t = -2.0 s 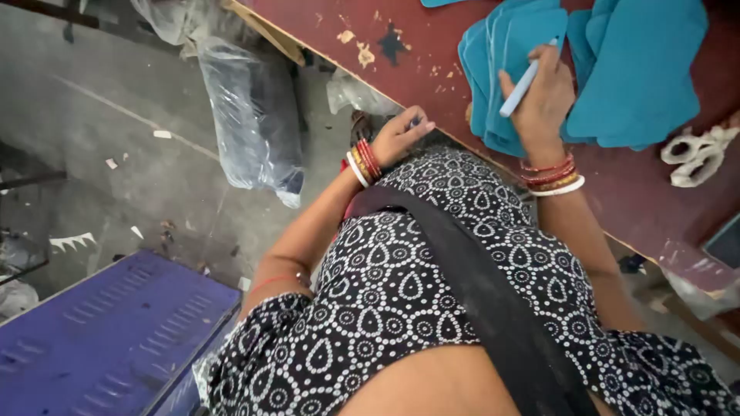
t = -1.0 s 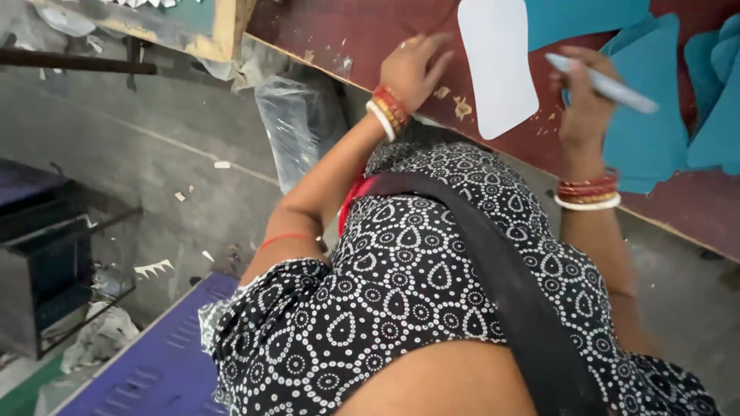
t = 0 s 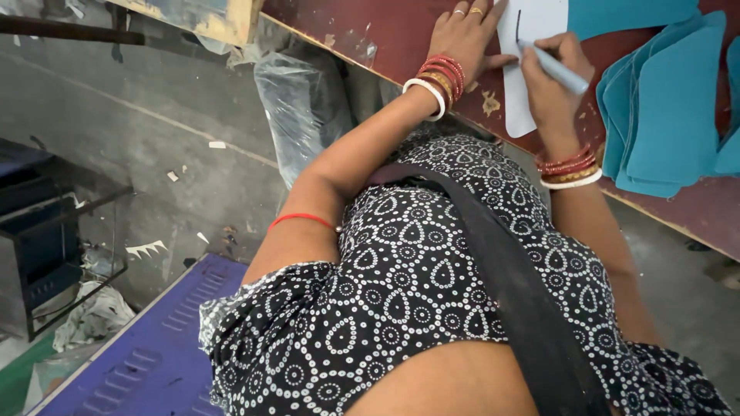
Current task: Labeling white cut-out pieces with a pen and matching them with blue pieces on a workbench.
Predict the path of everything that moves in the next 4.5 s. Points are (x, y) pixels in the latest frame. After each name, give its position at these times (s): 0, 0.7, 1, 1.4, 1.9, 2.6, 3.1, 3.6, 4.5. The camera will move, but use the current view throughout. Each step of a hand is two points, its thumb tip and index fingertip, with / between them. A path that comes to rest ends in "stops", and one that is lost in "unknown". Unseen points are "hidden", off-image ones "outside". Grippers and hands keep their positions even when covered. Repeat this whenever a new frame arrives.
light blue marker pen: (555, 68) (564, 46) (576, 58) (578, 37) (583, 69) (578, 70) (567, 72) (609, 136) (734, 190)
white cut-out piece: (526, 60) (527, 65) (528, 66) (528, 66) (530, 64) (533, 61) (525, 59) (497, 52) (699, 134)
right hand: (531, 50)/(543, 47) (539, 31)/(549, 28) (548, 42)/(557, 38) (553, 29)/(562, 18) (553, 52)/(565, 49) (556, 65)/(588, 43) (546, 58)/(580, 37) (592, 119)/(613, 115) (690, 159)/(736, 166)

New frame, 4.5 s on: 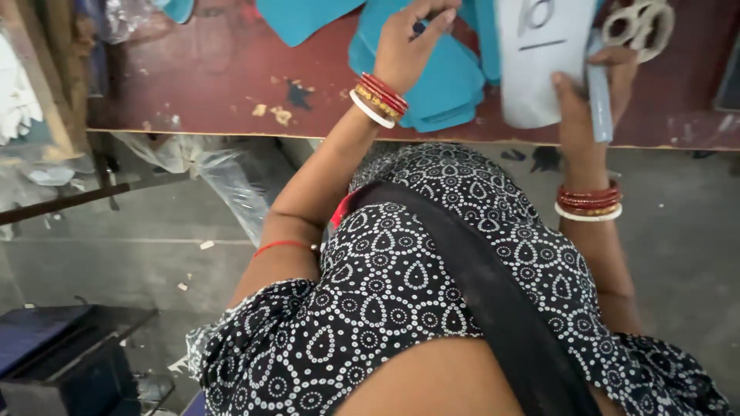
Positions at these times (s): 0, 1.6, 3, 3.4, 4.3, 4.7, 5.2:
light blue marker pen: (598, 88) (632, 7) (614, 65) (590, 89) (604, 82) (615, 60) (630, 84)
white cut-out piece: hidden outside (598, 57) (587, 57) stops
right hand: (547, 76)/(586, 66) (655, 20)/outside (592, 47)/(603, 42) (570, 74)/(579, 69) (584, 68)/(592, 60) (595, 50)/(603, 40) (610, 68)/(617, 64)

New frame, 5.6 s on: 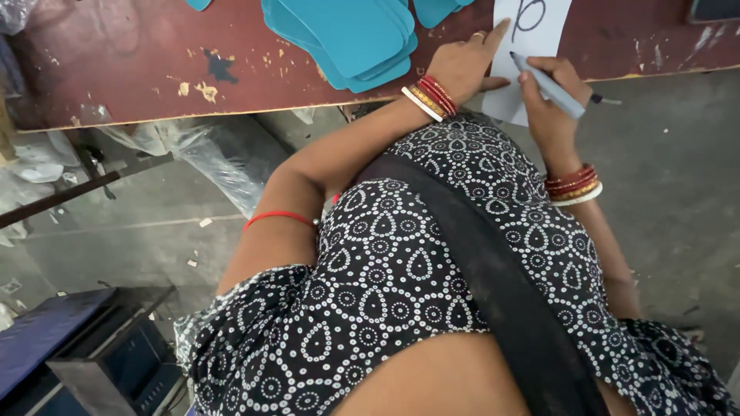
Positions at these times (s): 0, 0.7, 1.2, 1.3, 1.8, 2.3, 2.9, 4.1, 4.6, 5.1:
light blue marker pen: (549, 87) (584, 58) (598, 66) (599, 73) (623, 61) (613, 42) (595, 7) (539, 45) (570, 63) outside
white cut-out piece: (523, 49) (537, 45) (556, 45) (557, 40) (571, 55) outside stops
light blue pen cap: hidden hidden hidden hidden hidden hidden (462, 15) (462, 57) (500, 47) hidden
left hand: (507, 84)/(504, 18) (508, 83)/(489, 33) (520, 48)/(513, 4) (521, 16)/outside outside outside (466, 31)/outside (453, 66)/outside (478, 53)/(493, 43) (455, 42)/(436, 1)
right hand: (527, 74)/(532, 64) (570, 49)/(582, 41) (584, 46)/(601, 41) (587, 54)/(603, 48) (595, 51)/(623, 37) unknown

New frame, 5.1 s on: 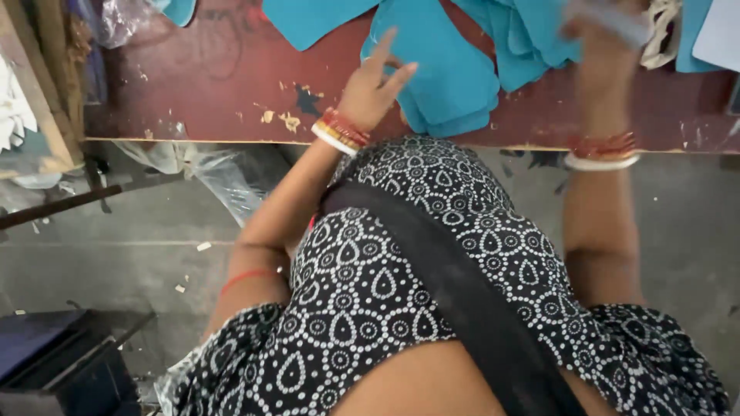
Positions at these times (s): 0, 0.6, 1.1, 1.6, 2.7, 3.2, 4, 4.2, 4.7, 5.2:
light blue marker pen: (608, 21) outside stops
blue cut-out piece: (312, 18) hidden hidden outside hidden hidden hidden hidden hidden hidden
left hand: (415, 69)/(398, 34) (395, 79)/(389, 62) unknown
right hand: (582, 20)/(572, 37) outside (454, 15)/outside (416, 7)/outside outside outside outside outside outside outside

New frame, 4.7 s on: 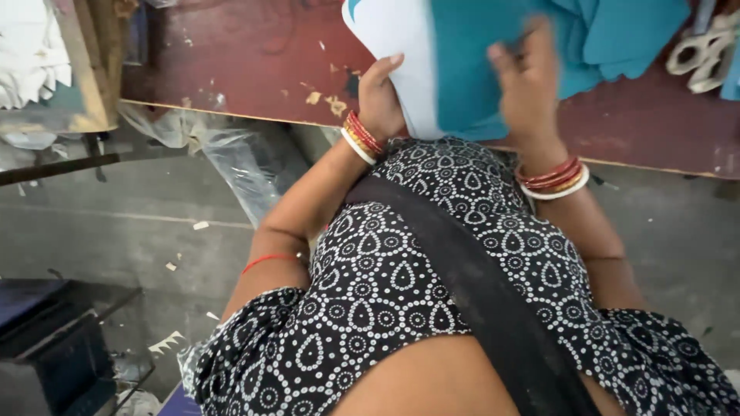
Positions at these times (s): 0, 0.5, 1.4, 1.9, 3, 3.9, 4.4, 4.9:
stack of blue and white cut-out pieces: (402, 55) (476, 33) (472, 43) (471, 51) (462, 51) (467, 42) (454, 49) (446, 56)
blue cut-out piece with white back: hidden hidden hidden hidden hidden (486, 36) (489, 45) (525, 32)
left hand: (402, 54)/(442, 35) (493, 44)/(508, 34) (484, 56)/(500, 40) (489, 59)/(510, 48) (473, 66)/(487, 47) (462, 63)/(493, 50) (446, 58)/(475, 36) (447, 63)/(445, 45)
right hand: (500, 50)/(523, 25) (519, 65)/(553, 7) (515, 74)/(547, 10) (533, 68)/(551, 34) (514, 41)/outside (497, 73)/(509, 33) (481, 94)/(496, 24) (526, 36)/(521, 13)

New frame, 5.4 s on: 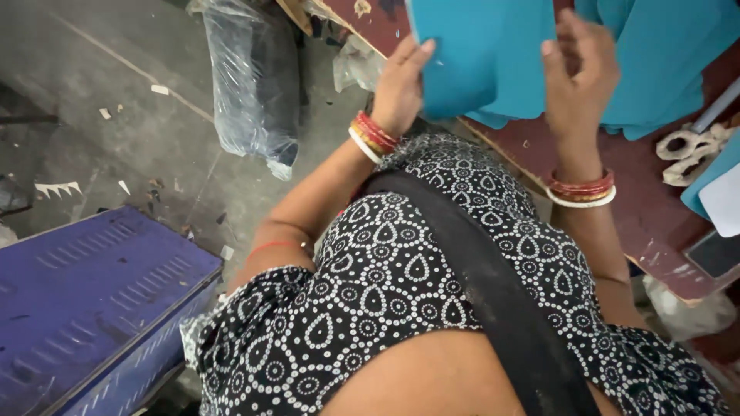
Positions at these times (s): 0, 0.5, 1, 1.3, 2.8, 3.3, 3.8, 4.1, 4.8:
stack of blue and white cut-out pieces: (456, 52) (499, 47) (508, 51) (504, 45) (571, 39) stops
blue cut-out piece with white back: hidden (502, 54) (511, 78) (545, 63) hidden hidden hidden hidden hidden
small bunch of blue cut-out pieces: hidden hidden hidden hidden hidden hidden outside (470, 19) (463, 66)
left hand: (426, 43)/(440, 32) (465, 37)/(482, 19) (474, 57)/(502, 37) (499, 71)/(508, 42) unknown
right hand: (550, 48)/(575, 11) (505, 70)/(546, 30) (517, 70)/(551, 52) (544, 79)/(553, 63) (600, 102)/(633, 74) (602, 159)/(621, 151) (507, 76)/(515, 59) (477, 70)/(492, 50) unknown

